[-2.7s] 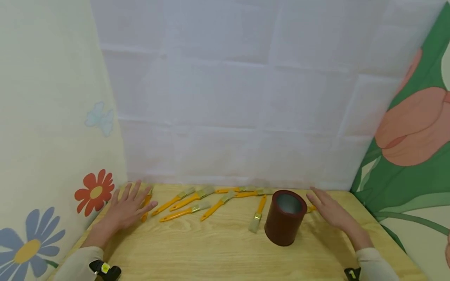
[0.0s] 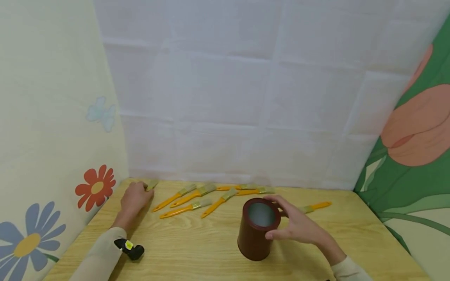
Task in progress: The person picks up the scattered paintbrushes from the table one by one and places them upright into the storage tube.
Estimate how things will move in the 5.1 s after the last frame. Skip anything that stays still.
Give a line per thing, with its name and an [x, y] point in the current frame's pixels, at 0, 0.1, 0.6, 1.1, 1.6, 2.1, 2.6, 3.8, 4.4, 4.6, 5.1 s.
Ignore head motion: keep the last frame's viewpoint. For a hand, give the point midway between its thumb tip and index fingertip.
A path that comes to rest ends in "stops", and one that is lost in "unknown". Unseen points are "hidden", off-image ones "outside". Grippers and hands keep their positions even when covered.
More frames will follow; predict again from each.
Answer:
yellow-handled paintbrush: [146, 192] [147, 191] [152, 181] [170, 170] [185, 173] [216, 183] [234, 184] [249, 208] [264, 221] stops
left hand: [141, 192] [141, 190] [150, 180] [167, 168] [182, 171] [212, 177] [225, 180] [242, 204] [240, 198] [236, 192] [215, 193]

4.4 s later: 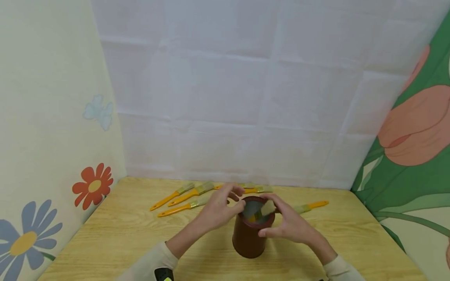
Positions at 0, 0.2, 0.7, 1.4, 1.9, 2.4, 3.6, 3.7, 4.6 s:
yellow-handled paintbrush: [183, 208] [183, 208] [183, 208] [183, 208] [186, 204] [191, 200] [224, 193] [225, 193] [236, 193]
left hand: [237, 197] [233, 191] [212, 192] [191, 202] [188, 207] [191, 198] [225, 191] [226, 191] [228, 188]

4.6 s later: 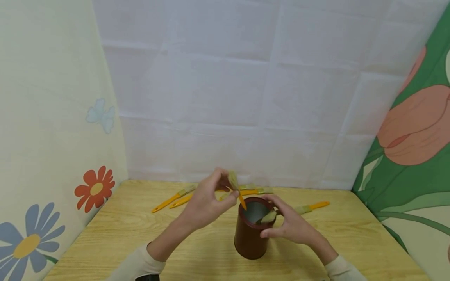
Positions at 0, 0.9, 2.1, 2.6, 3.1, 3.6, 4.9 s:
yellow-handled paintbrush: [238, 193] [252, 214] [259, 217] stops
left hand: [230, 189] [247, 211] [225, 191] [210, 201] [204, 210] [202, 211] [213, 196]

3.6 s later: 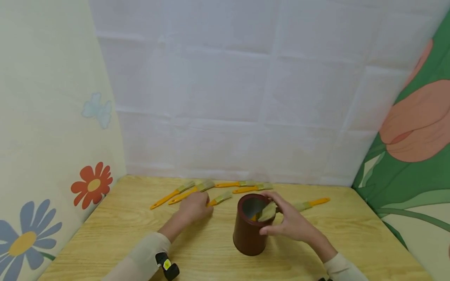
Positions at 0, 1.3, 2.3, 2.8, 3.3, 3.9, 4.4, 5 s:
yellow-handled paintbrush: [214, 201] [220, 191] [231, 178] [240, 184] [253, 203] [259, 212] stops
left hand: [202, 208] [213, 193] [224, 176] [233, 186] [246, 203] [250, 214] [251, 214] [231, 187]

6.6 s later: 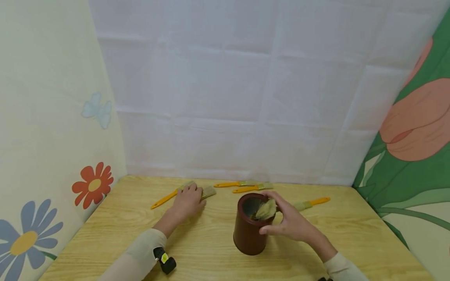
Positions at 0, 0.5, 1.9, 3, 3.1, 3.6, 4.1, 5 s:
wide yellow-handled paintbrush: [195, 197] [196, 197] [212, 182] [233, 177] [235, 179] [247, 193] [253, 202] [258, 213]
left hand: [196, 197] [195, 200] [212, 180] [225, 176] [227, 177] [240, 190] [246, 200] [250, 210]

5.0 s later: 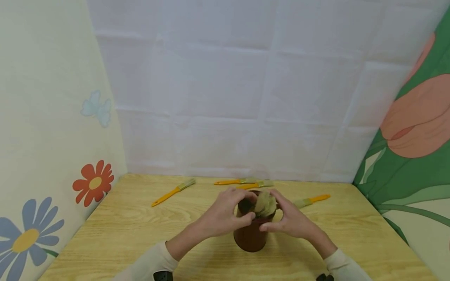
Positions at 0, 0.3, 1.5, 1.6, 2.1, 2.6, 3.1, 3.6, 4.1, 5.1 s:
yellow-handled paintbrush: [174, 192] [174, 192] [174, 192] [174, 192] [174, 192] [175, 191] [176, 189] [176, 189] [180, 187] [206, 174]
left hand: [249, 208] [249, 209] [213, 170] [209, 171] [189, 179] [177, 191] [175, 189] [175, 189] [178, 186] [207, 175]

